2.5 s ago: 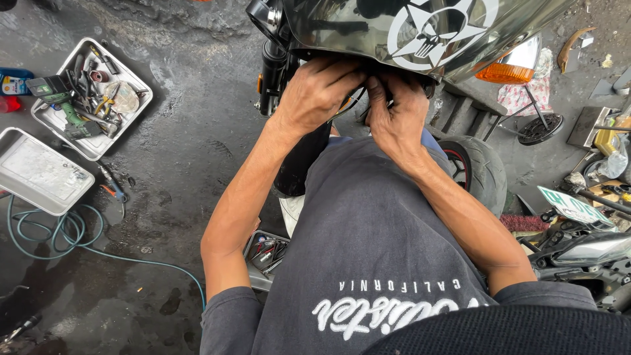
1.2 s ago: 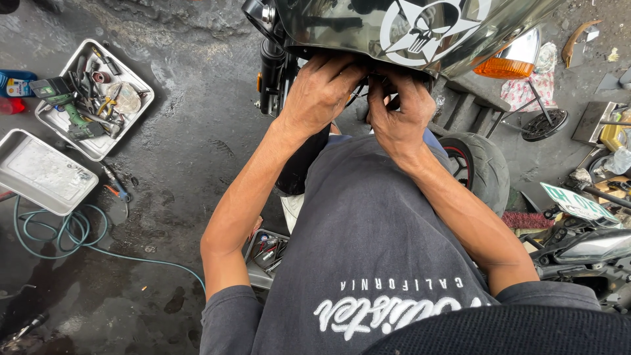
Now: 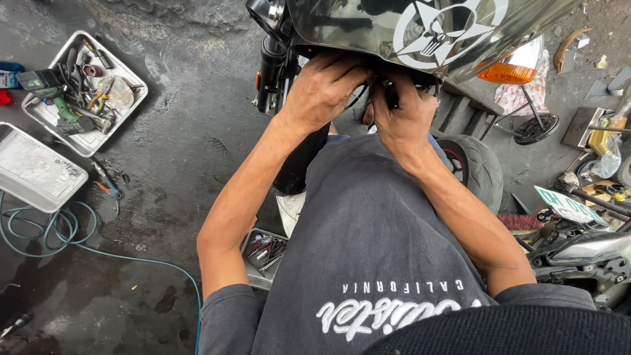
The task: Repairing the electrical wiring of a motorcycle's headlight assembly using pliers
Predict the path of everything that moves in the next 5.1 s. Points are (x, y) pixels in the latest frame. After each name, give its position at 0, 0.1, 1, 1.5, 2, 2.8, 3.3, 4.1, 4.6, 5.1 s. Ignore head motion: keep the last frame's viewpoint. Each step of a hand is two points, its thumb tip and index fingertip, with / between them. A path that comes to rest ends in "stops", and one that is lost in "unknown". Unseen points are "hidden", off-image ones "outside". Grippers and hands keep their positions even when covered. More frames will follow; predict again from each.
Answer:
left hand: (352, 70)/(371, 69) (351, 69)/(370, 70) (355, 70)/(367, 71) (354, 71)/(368, 73) (351, 70)/(364, 70) (358, 78)/(365, 75) (352, 80)/(363, 77) (370, 77)/(377, 69) (362, 76)/(373, 74) (358, 103)/(340, 64)
right hand: (384, 76)/(384, 82) (380, 75)/(384, 84) (378, 83)/(384, 76) (371, 85)/(373, 95) (369, 77)/(372, 94) (373, 77)/(382, 71) (354, 112)/(362, 60) (385, 77)/(391, 79) (387, 83)/(393, 77) (379, 97)/(389, 81)

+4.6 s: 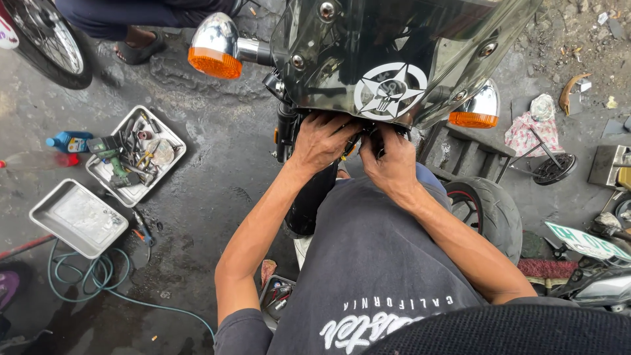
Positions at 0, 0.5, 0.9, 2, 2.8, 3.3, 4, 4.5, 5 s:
roll of black electrical tape: hidden hidden hidden (332, 287) (308, 228) (390, 216) (383, 206) (391, 207) (428, 197)
bundle of headlight wires: (359, 138) (348, 134) stops
left hand: (351, 129)/(359, 127) (343, 149)/(326, 122) (320, 207)/(307, 197) (329, 273)/(329, 276) (323, 242)/(310, 252) (383, 222)/(381, 212) (391, 233)/(364, 185) (378, 191)/(375, 200) (382, 180)/(379, 187)
right hand: (368, 133)/(372, 129) (364, 144)/(370, 132) (362, 185)/(357, 176) (402, 187)/(401, 182) (328, 230)/(312, 215) (389, 203)/(376, 192) (386, 197)/(372, 182) (387, 216)/(384, 192) (406, 198)/(408, 194)

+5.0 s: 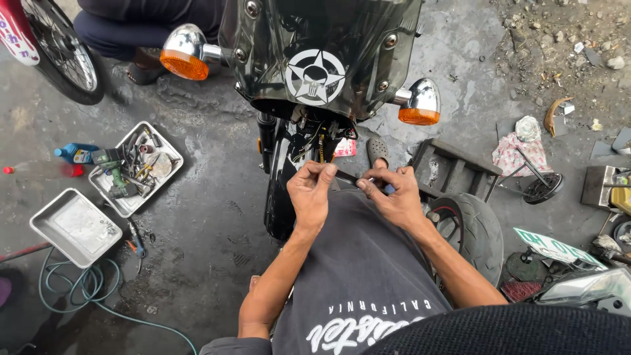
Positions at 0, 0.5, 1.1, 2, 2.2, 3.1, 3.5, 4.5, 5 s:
roll of black electrical tape: (380, 183) (424, 154) (412, 153) outside outside hidden hidden hidden hidden
left hand: (334, 165)/(332, 172) (385, 204)/(367, 152) (389, 179)/(381, 181) (392, 159)/(387, 162) (402, 141)/(397, 144) (342, 174)/(343, 147) (296, 147)/(286, 112) (303, 124)/(300, 122) (300, 119)/(309, 119)
right hand: (359, 184)/(362, 180) (405, 175)/(406, 172) (390, 176)/(396, 172) outside outside (334, 164)/(333, 146) (314, 157)/(314, 157) (313, 131)/(312, 134) (313, 130)/(313, 137)

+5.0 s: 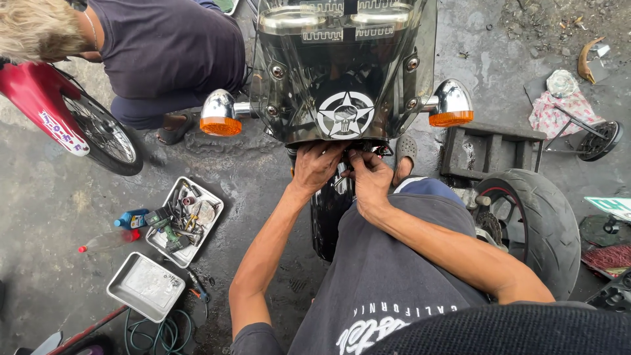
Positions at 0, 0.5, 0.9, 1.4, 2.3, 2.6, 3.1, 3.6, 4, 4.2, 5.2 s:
left hand: (340, 146)/(348, 143) (339, 145)/(339, 147) (345, 144)/(343, 146) (346, 146)/(347, 144) (345, 147)/(344, 143) (345, 148)/(345, 145) (344, 149)/(341, 147) stops
right hand: (352, 151)/(353, 157) (351, 146)/(348, 147) (357, 144)/(352, 147) (343, 173)/(350, 151) (346, 162)/(349, 155) (349, 151)/(350, 154) (350, 147)/(349, 149) (347, 158)/(350, 159) (339, 159)/(345, 153) (342, 145)/(342, 148) (349, 152)/(352, 152)

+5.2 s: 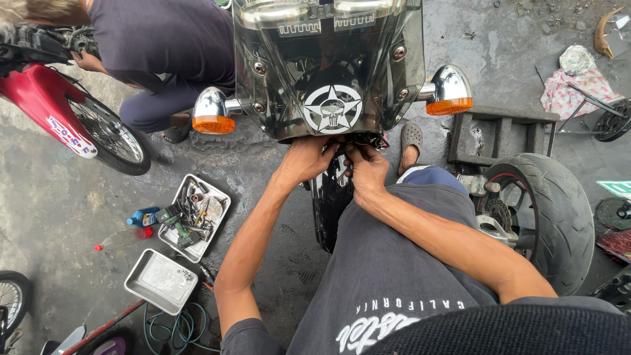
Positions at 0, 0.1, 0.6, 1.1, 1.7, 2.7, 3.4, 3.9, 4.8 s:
right hand: (346, 146)/(349, 145) (349, 144)/(349, 144) (351, 149)/(351, 148) (346, 176)/(350, 158) (333, 143)/(338, 143) (344, 146)/(343, 145) (343, 148)/(340, 146) (333, 137)/(331, 146) (340, 156)/(343, 162)

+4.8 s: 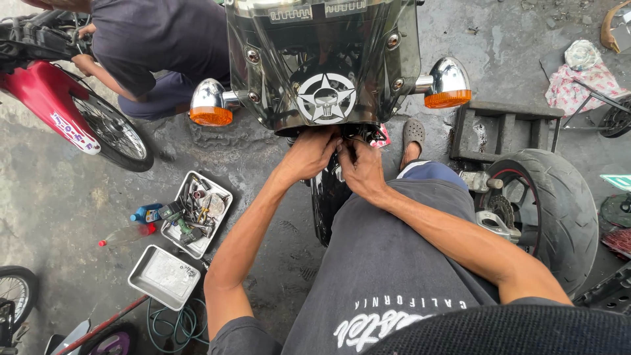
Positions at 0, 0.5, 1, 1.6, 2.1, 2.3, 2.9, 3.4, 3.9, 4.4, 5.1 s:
bundle of headlight wires: (342, 138) (351, 139) (336, 139) (322, 140) (317, 143) (320, 150) (308, 158) (310, 152) (312, 146) (320, 139) (334, 138)
left hand: (337, 139)/(338, 139) (341, 138)/(340, 136) (341, 140)/(325, 130) (316, 143)/(310, 136) (309, 156)/(308, 153) (312, 163)/(316, 157) (308, 171)/(301, 164) (298, 162)/(302, 157) (311, 163)/(311, 156) (322, 146)/(323, 139) (341, 146)/(346, 141)
right hand: (339, 149)/(341, 155) (317, 235)/(317, 235) (409, 181)/(419, 176) (350, 164)/(335, 156) (328, 136)/(335, 132) (333, 141)/(334, 136) (320, 156)/(318, 153) (330, 165)/(325, 157) (365, 168)/(362, 160) (371, 161)/(370, 151) (376, 159)/(373, 146)

